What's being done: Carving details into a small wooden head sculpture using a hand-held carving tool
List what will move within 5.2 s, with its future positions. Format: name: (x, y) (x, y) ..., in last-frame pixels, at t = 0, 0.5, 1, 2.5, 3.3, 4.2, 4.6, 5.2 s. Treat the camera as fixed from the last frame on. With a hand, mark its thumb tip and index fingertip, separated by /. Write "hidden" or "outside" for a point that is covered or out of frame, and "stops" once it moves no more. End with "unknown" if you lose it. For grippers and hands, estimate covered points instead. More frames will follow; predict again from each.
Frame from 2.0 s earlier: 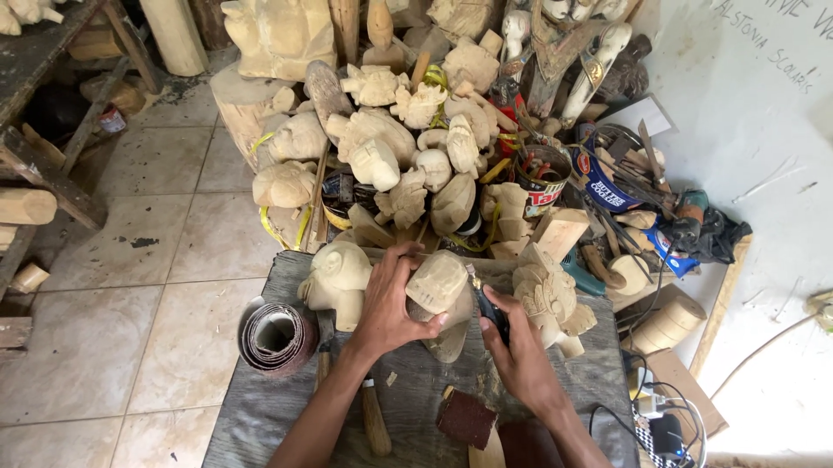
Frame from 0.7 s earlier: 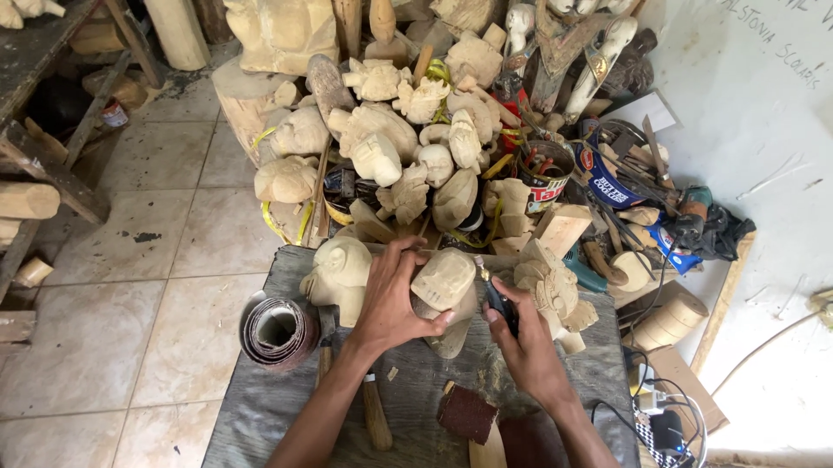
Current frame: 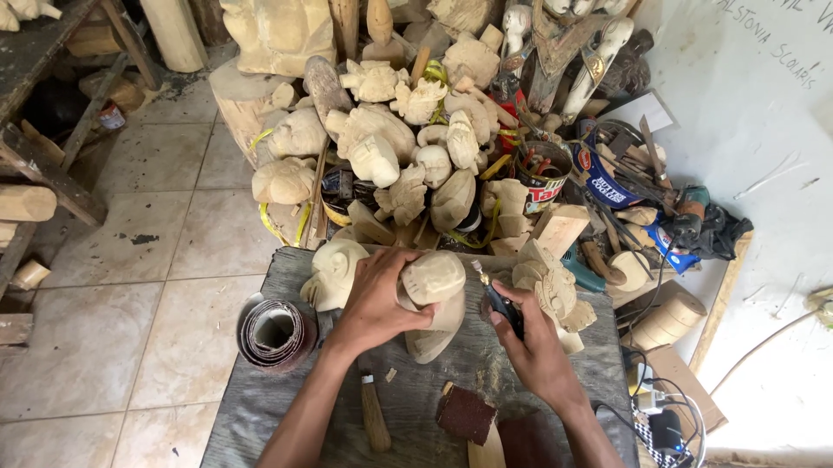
black rotary carving tool: (501, 306) (494, 308) (490, 308) stops
right hand: (495, 319)/(494, 287) (489, 325)/(486, 292) (486, 322)/(483, 290) (482, 327)/(483, 293) (483, 326)/(483, 293) (481, 328)/(482, 298) stops

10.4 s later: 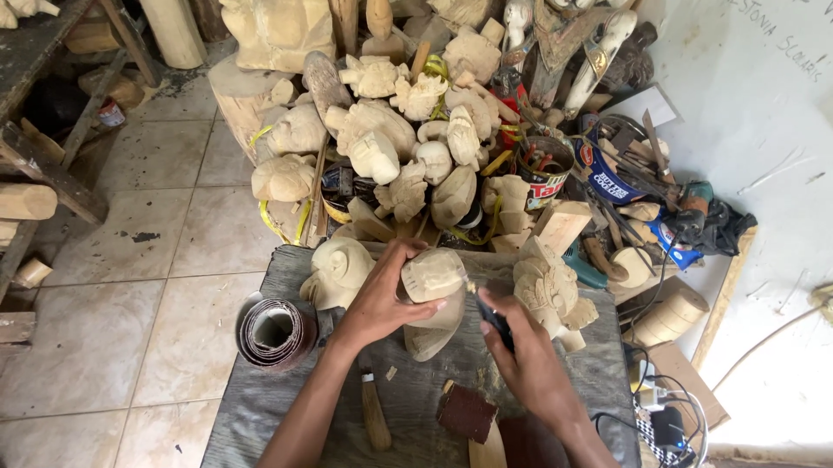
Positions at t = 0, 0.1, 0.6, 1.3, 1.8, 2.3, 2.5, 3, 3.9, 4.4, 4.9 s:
right hand: (489, 334)/(484, 293) (485, 331)/(484, 298) (486, 327)/(485, 294) (480, 330)/(478, 302) (475, 332)/(476, 303) (470, 329)/(474, 301) (471, 329)/(474, 298) (472, 329)/(477, 300) (478, 333)/(479, 304) stops

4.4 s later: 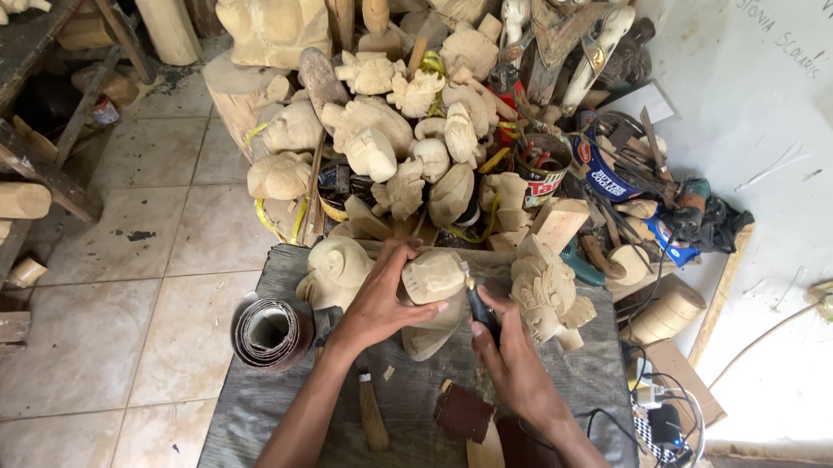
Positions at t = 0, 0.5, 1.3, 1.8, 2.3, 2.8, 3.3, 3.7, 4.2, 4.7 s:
black rotary carving tool: (480, 311) (479, 314) (482, 316) (480, 319) (480, 319) (474, 324) (473, 327) (477, 321) stops
right hand: (479, 330)/(480, 296) (480, 332)/(481, 293) (479, 333)/(476, 300) (478, 339)/(475, 300) (478, 337)/(476, 300) (472, 343)/(469, 307) (471, 346)/(465, 305) (474, 346)/(472, 304) (465, 340)/(469, 305) (466, 342)/(472, 307)

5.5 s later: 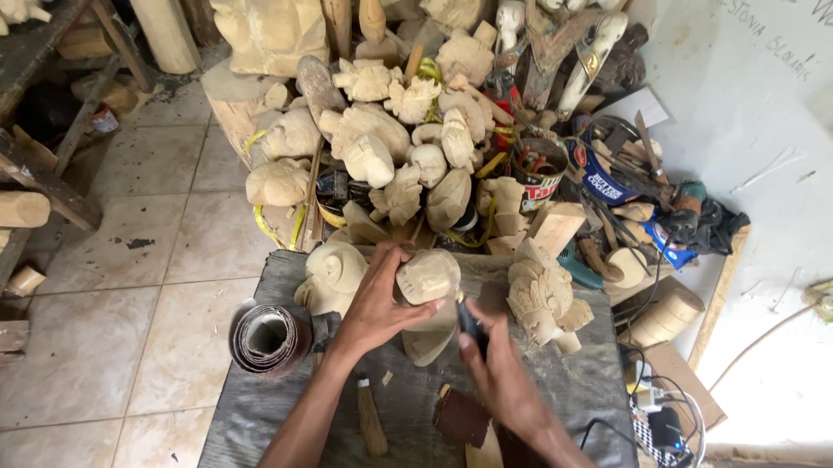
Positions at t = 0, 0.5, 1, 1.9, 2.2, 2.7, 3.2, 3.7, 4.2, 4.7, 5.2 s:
black rotary carving tool: (469, 322) (473, 317) (474, 317) (492, 309) (495, 309) (498, 314) (498, 319) (504, 318) (472, 333) stops
left hand: (442, 311)/(416, 260) (443, 306)/(418, 263) (440, 308)/(418, 265) (430, 311)/(423, 259) (432, 317)/(413, 263) (426, 311)/(420, 264) (442, 338)/(408, 255) (449, 325)/(430, 254) stops
right hand: (466, 340)/(469, 308) (470, 339)/(473, 310) (471, 335)/(472, 309) (489, 325)/(486, 290) (492, 323)/(490, 288) (496, 328)/(492, 296) (492, 335)/(489, 304) (498, 334)/(497, 299) (468, 350)/(468, 314) stops

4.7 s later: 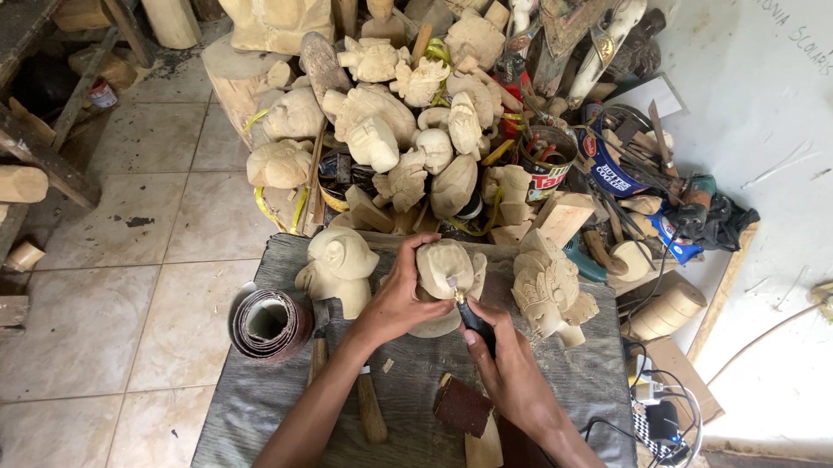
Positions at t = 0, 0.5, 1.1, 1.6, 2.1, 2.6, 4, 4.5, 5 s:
right hand: (469, 338)/(470, 301) (470, 340)/(471, 307) (478, 335)/(481, 302) (480, 331)/(482, 298) (478, 339)/(479, 310) (479, 341)/(481, 315) (480, 334)/(481, 308) (478, 335)/(480, 310) (477, 338)/(478, 324)

